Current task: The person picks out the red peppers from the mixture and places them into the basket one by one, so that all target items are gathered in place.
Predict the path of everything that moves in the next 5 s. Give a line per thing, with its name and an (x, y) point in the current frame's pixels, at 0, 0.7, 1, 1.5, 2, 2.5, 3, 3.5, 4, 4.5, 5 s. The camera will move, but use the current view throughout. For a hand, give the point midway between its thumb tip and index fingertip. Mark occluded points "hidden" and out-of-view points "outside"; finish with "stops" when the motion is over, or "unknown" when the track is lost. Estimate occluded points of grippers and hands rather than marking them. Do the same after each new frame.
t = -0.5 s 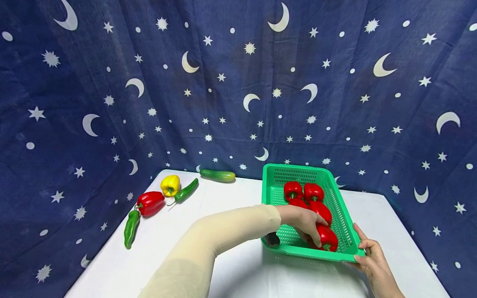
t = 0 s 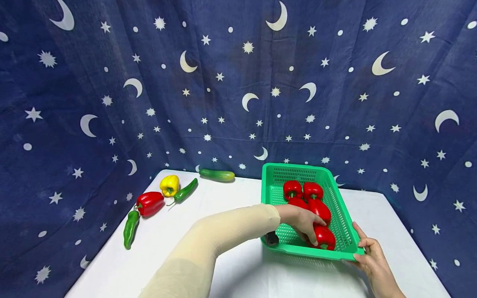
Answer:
left hand: (324, 238) (321, 232) (318, 225) (319, 208) (305, 194) (272, 191) (238, 188) (211, 184) (179, 182) (157, 190) (152, 199)

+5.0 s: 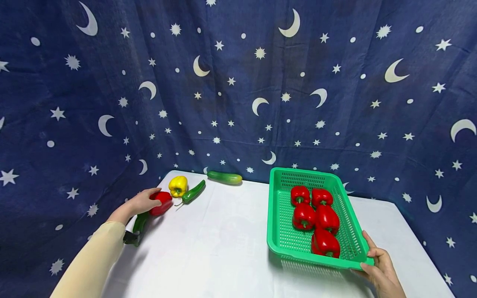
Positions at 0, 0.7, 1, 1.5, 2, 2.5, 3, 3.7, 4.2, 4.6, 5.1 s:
red bell pepper: (160, 204) (160, 204) (161, 204) (163, 202) (165, 202) (164, 201) (164, 202) (160, 197) (167, 191) (181, 188) (199, 187)
left hand: (161, 198) (160, 199) (159, 200) (162, 198) (165, 198) (162, 200) (163, 201) (159, 196) (167, 190) (181, 185) (199, 184)

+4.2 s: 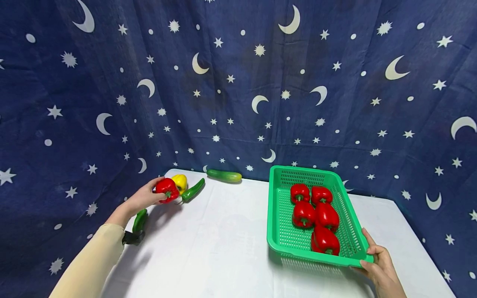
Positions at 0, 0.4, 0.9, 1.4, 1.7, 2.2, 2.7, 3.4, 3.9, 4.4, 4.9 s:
red bell pepper: (166, 190) (180, 187) (199, 186) (219, 189) (233, 193) (259, 203) (279, 212) (297, 222) (302, 228) (301, 234) (302, 235)
left hand: (167, 188) (180, 184) (199, 183) (220, 187) (235, 190) (261, 201) (280, 209) (298, 217) (304, 224) (304, 231) (305, 236)

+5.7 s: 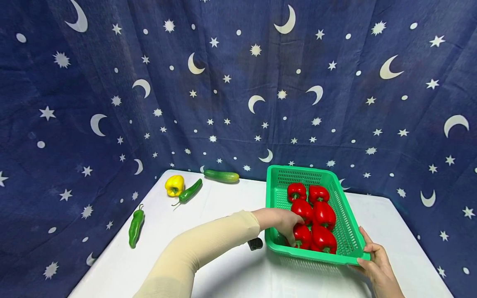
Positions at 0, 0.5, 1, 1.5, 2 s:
left hand: (302, 236) (301, 235) (299, 234) (302, 220) (272, 203)

